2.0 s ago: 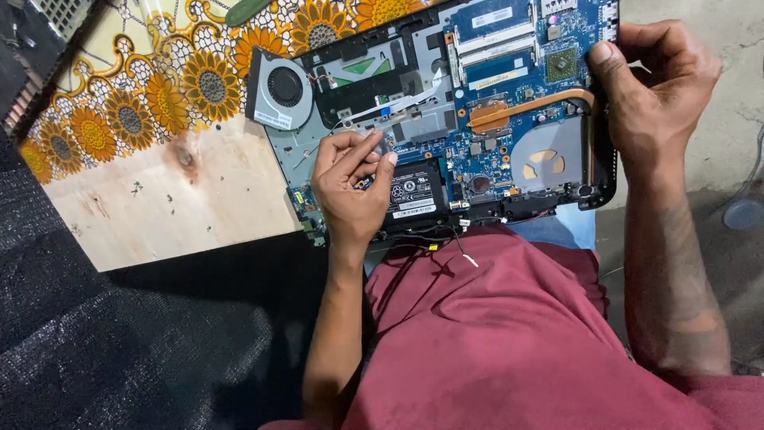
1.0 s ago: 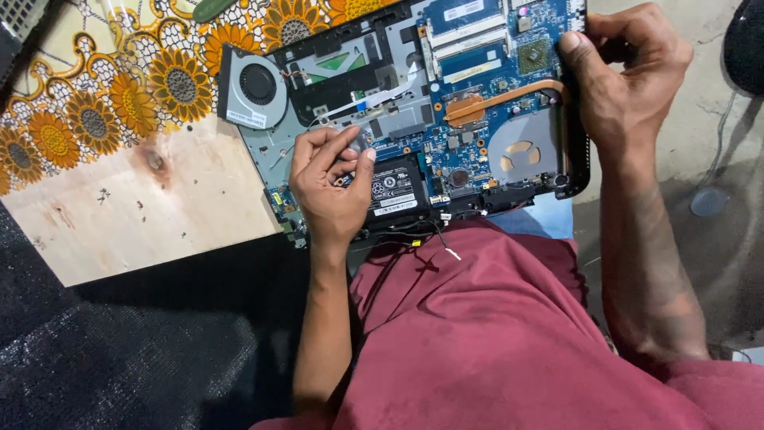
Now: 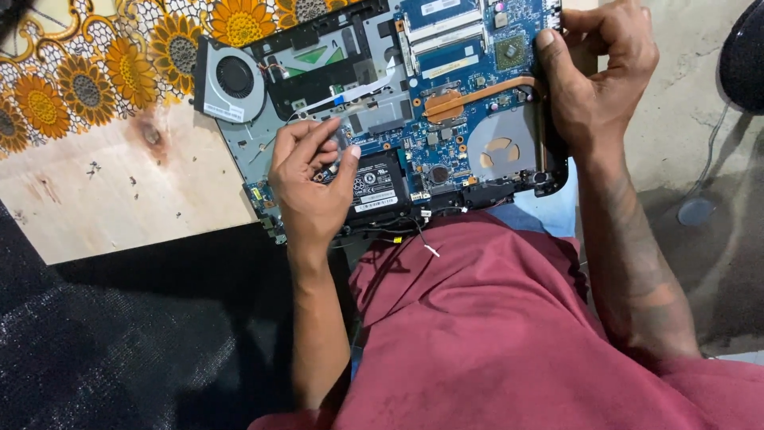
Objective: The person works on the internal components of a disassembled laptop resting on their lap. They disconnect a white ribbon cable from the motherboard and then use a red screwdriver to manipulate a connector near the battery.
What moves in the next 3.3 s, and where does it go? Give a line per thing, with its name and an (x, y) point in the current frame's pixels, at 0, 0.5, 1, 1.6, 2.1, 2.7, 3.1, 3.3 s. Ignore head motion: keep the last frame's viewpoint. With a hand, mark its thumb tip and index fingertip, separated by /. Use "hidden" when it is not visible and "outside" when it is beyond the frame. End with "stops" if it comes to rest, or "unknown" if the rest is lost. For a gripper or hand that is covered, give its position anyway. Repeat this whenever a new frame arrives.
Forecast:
left hand: (354, 145)/(337, 117) (355, 177)/(346, 157) (401, 249)/(392, 241) (422, 225)/(419, 213) (415, 218)/(420, 218) (420, 213)/(417, 203) stops
right hand: (550, 33)/(564, 34) (551, 31)/(564, 30) (550, 29)/(563, 41) (548, 25)/(562, 39) (550, 23)/(574, 52) (552, 24)/(578, 49) (556, 23)/(584, 55) (554, 20)/(582, 60)

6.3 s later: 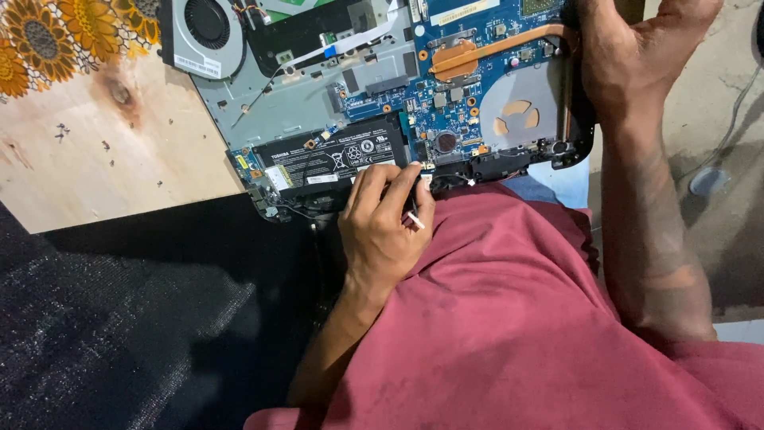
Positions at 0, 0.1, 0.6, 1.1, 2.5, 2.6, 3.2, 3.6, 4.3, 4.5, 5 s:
left hand: (419, 179)/(417, 167) (419, 178)/(419, 166) (397, 187)/(421, 183) (416, 179)/(414, 168) (412, 180)/(414, 180) (412, 179)/(415, 181) (408, 177)/(401, 183) (408, 181)/(401, 186) (404, 175)/(401, 183) (402, 179)/(401, 187) (400, 180)/(393, 199)

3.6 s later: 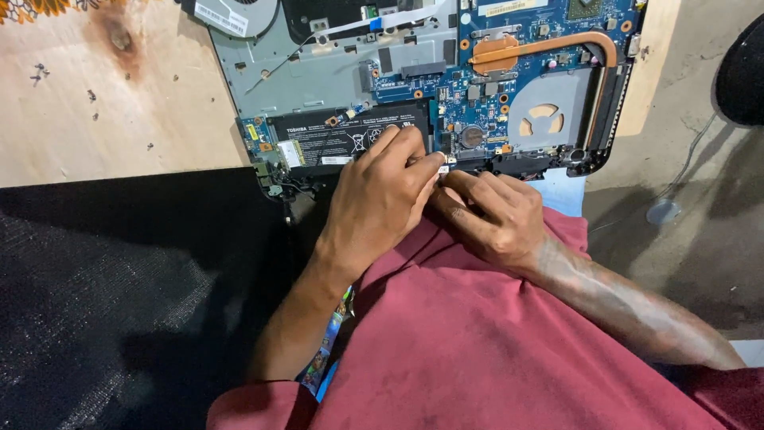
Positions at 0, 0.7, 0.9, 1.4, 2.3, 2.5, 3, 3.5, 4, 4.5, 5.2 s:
left hand: (436, 169)/(428, 173) (432, 162)/(429, 170) (431, 166)/(430, 173) (427, 167)/(419, 186) (430, 163)/(419, 176) (430, 163)/(416, 179) (428, 162)/(414, 183) (423, 174)/(413, 179) (416, 168)/(417, 179) (422, 156)/(419, 174) (414, 177)/(422, 154)
right hand: (446, 198)/(439, 197) (448, 194)/(435, 192) (450, 191)/(435, 191) (441, 197)/(437, 194) (440, 196)/(435, 193) (438, 198)/(436, 194) (456, 171)/(457, 173) (450, 165)/(451, 172) (439, 165)/(441, 164) (439, 163)/(445, 165) (447, 168)/(445, 169)

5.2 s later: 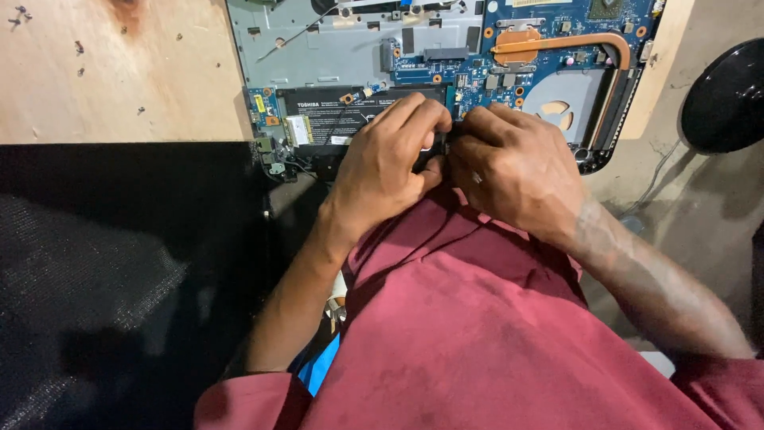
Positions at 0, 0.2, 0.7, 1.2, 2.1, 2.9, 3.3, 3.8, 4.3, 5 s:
black cable with wide flat white connector: hidden hidden hidden hidden (457, 179) (450, 186) (459, 201) (456, 197) (468, 190) (459, 195)
thin wire with tiny white plug: hidden hidden hidden hidden (498, 166) (489, 205) (488, 191) (487, 178) (506, 173) (491, 191)
left hand: (428, 161)/(442, 136) (431, 158)/(438, 136) (410, 166)/(430, 124) (416, 163)/(427, 120) (446, 180)/(456, 142) (462, 176)/(476, 174) (481, 201)/(483, 193) (474, 189)/(476, 191) (485, 193)/(488, 171) (491, 186)/(490, 185)
right hand: (462, 154)/(460, 155) (459, 154)/(463, 160) (478, 144)/(470, 160) (455, 159)/(459, 148) (499, 179)/(503, 163) (492, 213)/(495, 208) (489, 193)/(503, 179) (485, 192)/(513, 178) (506, 178)/(537, 173) (482, 194)/(513, 188)

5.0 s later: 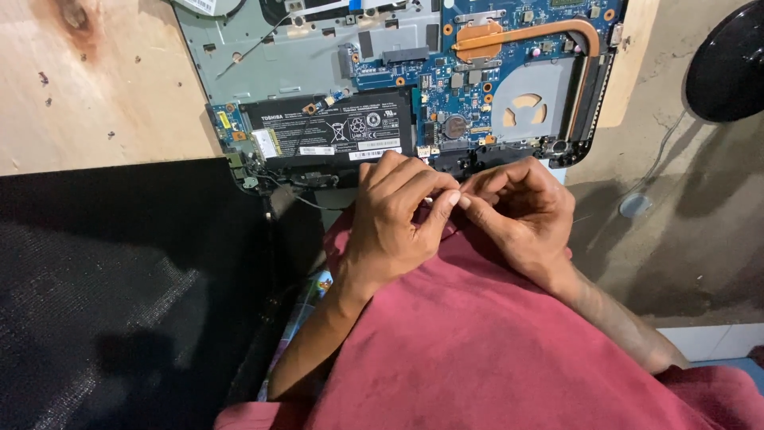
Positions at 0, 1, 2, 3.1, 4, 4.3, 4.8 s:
black cable with wide flat white connector: (429, 199) (445, 206) stops
thin wire with tiny white plug: (460, 195) (435, 159) (431, 181) (459, 197) (465, 177) (464, 183) (492, 174)
left hand: (457, 190)/(456, 190) (428, 173)/(428, 169) (425, 178)/(422, 185) (458, 195)/(441, 201) (458, 175)/(459, 186) (459, 180)/(463, 188) (460, 194)/(483, 192)
right hand: (453, 197)/(483, 189) (442, 164)/(440, 182) (435, 190)/(439, 186) (504, 161)/(502, 152) (475, 182)/(474, 183) (470, 185)/(471, 185) (497, 180)/(497, 179)

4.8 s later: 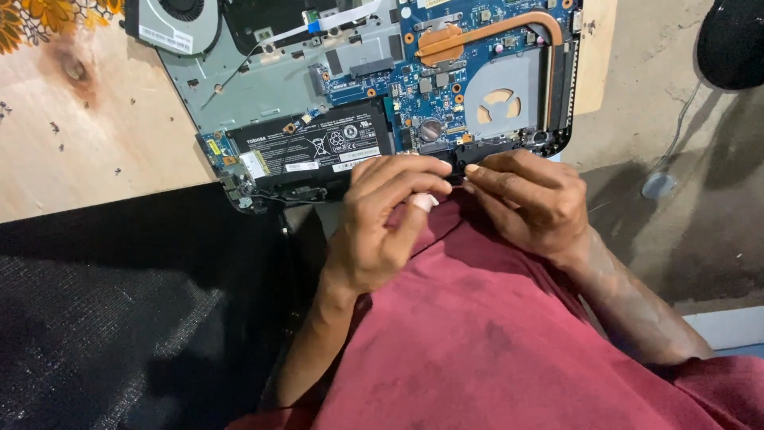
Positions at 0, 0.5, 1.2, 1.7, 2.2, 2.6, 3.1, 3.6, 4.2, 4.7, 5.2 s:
thin wire with tiny white plug: (464, 173) (459, 173) (458, 153) (459, 150) (458, 146) stops
left hand: (427, 197)/(451, 193) (451, 178)/(459, 170) (448, 164)/(457, 159) (454, 163)/(459, 154) (453, 159)/(459, 154) (455, 158)/(459, 153) (456, 156)/(454, 150) (452, 157)/(456, 148) (454, 155)/(459, 151) (451, 150)/(453, 146) (452, 145)/(450, 153)
right hand: (470, 179)/(470, 178) (467, 165)/(462, 165) (463, 147)/(466, 149) (463, 145)/(475, 152) (462, 146)/(475, 152) (463, 145)/(476, 152) (467, 146)/(475, 148) (468, 147)/(471, 149) (463, 147)/(470, 152) (467, 144)/(474, 147) (474, 147)/(473, 145)

